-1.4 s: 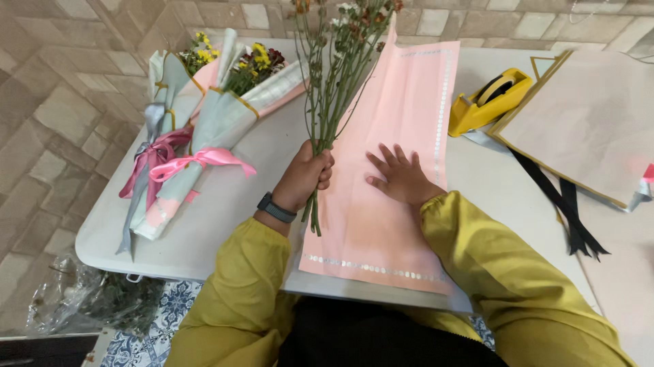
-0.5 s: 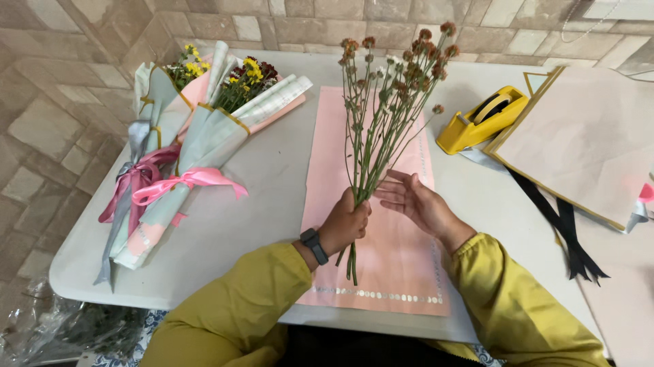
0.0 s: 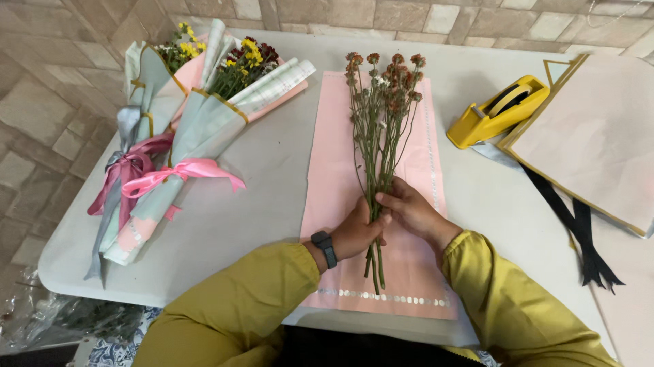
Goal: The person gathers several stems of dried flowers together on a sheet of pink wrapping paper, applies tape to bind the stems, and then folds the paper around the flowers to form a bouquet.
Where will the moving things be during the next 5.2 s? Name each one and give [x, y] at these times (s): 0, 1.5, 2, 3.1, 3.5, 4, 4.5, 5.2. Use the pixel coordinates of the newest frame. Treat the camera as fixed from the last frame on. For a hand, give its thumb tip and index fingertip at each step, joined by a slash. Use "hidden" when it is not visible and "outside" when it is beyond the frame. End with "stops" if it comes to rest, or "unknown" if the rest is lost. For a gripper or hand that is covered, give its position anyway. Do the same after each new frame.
bunch of rust-red dried flowers: [381, 153] [389, 162] [400, 158] [387, 162] [377, 163] [387, 166] [382, 163] [376, 164]
left hand: [388, 215]/[381, 203] [367, 210]/[372, 207] [358, 202]/[356, 173] [357, 218]/[364, 186] [351, 217]/[361, 186] [369, 229]/[365, 189] [368, 229]/[366, 187] [367, 229]/[362, 191]
right hand: [379, 197]/[377, 181] [373, 214]/[389, 201] [390, 213]/[400, 193] [377, 219]/[401, 188] [378, 215]/[395, 183] [378, 215]/[418, 186] [379, 223]/[397, 183] [375, 221]/[392, 186]

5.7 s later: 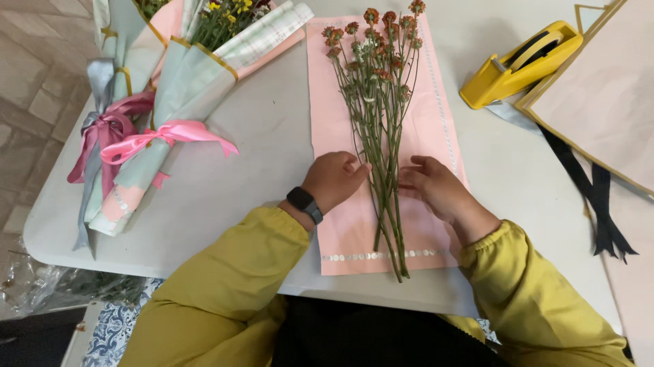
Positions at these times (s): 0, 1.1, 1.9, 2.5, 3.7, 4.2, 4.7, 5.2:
bunch of rust-red dried flowers: [381, 131] [413, 120] [419, 121] [419, 121] [419, 121] [419, 121] [384, 127] [382, 126]
white flower stem: [374, 133] [374, 133] [411, 131] [471, 108] [446, 120] stops
left hand: [370, 170]/[357, 163] [367, 168]/[363, 150] [360, 160]/[356, 140] [378, 175]/[368, 152] [383, 178]/[369, 158] [382, 177]/[366, 156] [379, 179]/[365, 152] [375, 177]/[357, 145]
right hand: [397, 172]/[409, 158] [423, 156]/[429, 141] [413, 166]/[415, 169] [471, 139]/[474, 145] [427, 151]/[445, 151] [409, 175]/[439, 156] [387, 183]/[395, 172] [382, 189]/[403, 169]

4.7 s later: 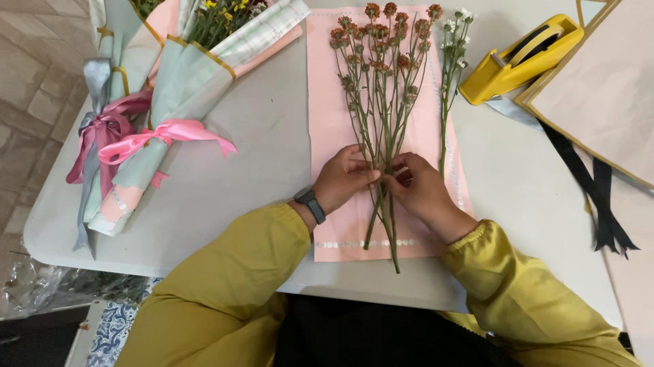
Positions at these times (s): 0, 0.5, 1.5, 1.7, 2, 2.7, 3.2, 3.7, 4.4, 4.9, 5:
bunch of rust-red dried flowers: [381, 122] [380, 121] [387, 121] [388, 115] [377, 105] [389, 95] [385, 92] [371, 99] [379, 110] stops
left hand: [377, 175]/[363, 147] [373, 172]/[354, 141] [374, 163]/[349, 140] [374, 154]/[363, 147] [396, 138]/[393, 137] [406, 103]/[402, 108] [409, 89]/[401, 109] [379, 125]/[385, 133] [385, 146]/[389, 153] [396, 154]/[392, 156] [395, 152]/[395, 156]
right hand: [385, 178]/[392, 167] [380, 184]/[400, 164] [390, 174]/[388, 176] [391, 176]/[383, 172] [380, 183]/[372, 174] [388, 182]/[385, 190] [388, 187]/[382, 197] [374, 193]/[374, 205] [411, 124]/[389, 129] [372, 131]/[372, 138] [378, 127]/[378, 133]

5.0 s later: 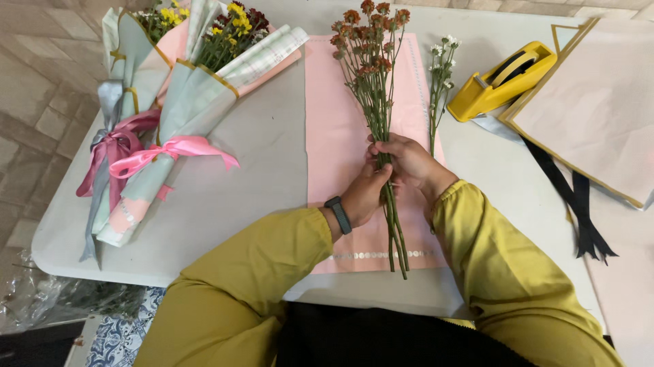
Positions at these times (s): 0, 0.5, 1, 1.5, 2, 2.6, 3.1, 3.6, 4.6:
left hand: [392, 163]/[392, 167] [401, 173]/[400, 176] [391, 175]/[392, 173] [384, 164]/[385, 164] [383, 164]/[383, 163] [385, 167]/[380, 170] [383, 168]/[378, 172] [382, 170]/[380, 171] [386, 171]/[381, 177]
right hand: [375, 140]/[376, 146] [379, 142]/[379, 143] [375, 136]/[377, 133] [492, 80]/[494, 95] [485, 85]/[486, 91] [523, 90]/[524, 103] [530, 85]/[521, 101] [535, 82]/[525, 94] [512, 112]/[511, 130]

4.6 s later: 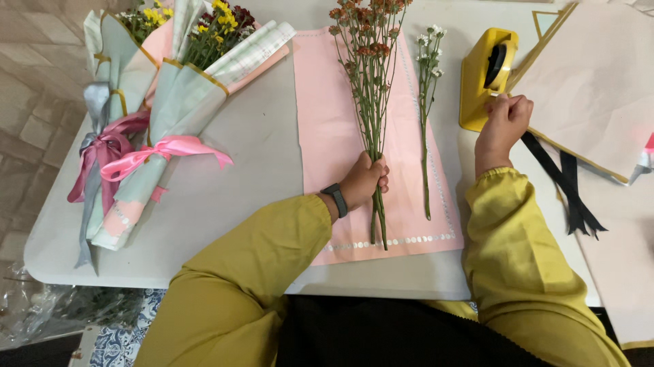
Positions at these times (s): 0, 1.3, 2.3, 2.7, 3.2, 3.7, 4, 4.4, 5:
bunch of rust-red dried flowers: [372, 110] [370, 111] [378, 114] [382, 116] [384, 115] [384, 116] stops
strip of clear tape: [495, 95] [465, 117] [380, 157] [379, 157] [386, 156] [384, 157] stops
left hand: [383, 162]/[378, 168] [380, 159]/[380, 160] [386, 167]/[388, 160] [386, 167]/[391, 165] [388, 165]/[386, 163] [389, 165]/[389, 161] [386, 162]/[388, 160] [391, 165]/[391, 158] [376, 150]/[385, 156]
right hand: [504, 97]/[504, 114] [461, 122]/[467, 124] [379, 159]/[385, 162] [372, 158]/[396, 162] [399, 143]/[392, 160] [387, 155]/[392, 162] [379, 154]/[393, 161] [378, 153]/[392, 165] [374, 147]/[382, 164]

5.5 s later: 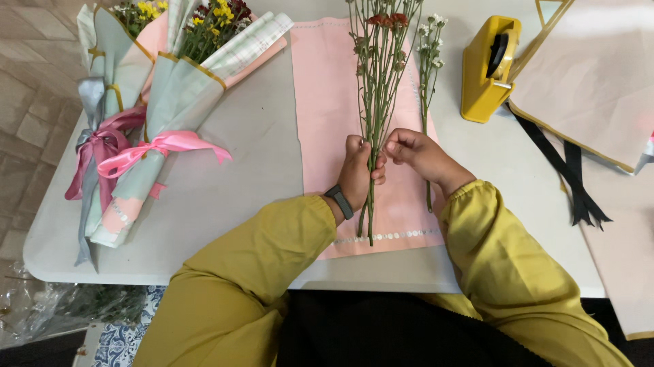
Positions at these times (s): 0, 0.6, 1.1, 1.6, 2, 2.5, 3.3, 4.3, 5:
bunch of rust-red dried flowers: [377, 107] [379, 104] [374, 104] [379, 104] [382, 107] [390, 108] [369, 108] [362, 116] [367, 117]
left hand: [366, 142]/[366, 143] [369, 140]/[369, 146] [366, 144]/[369, 148] [369, 145]/[371, 150] [372, 146]/[376, 152] [374, 146]/[375, 149] [375, 141]/[373, 141] [377, 140]/[345, 124] [376, 136]/[336, 116]
right hand: [385, 144]/[385, 151] [380, 146]/[377, 150] [409, 138]/[408, 133] [384, 140]/[384, 145] [384, 147]/[385, 152] [381, 148]/[382, 154] [368, 152]/[369, 145] [368, 164]/[384, 159] [380, 156]/[388, 150]

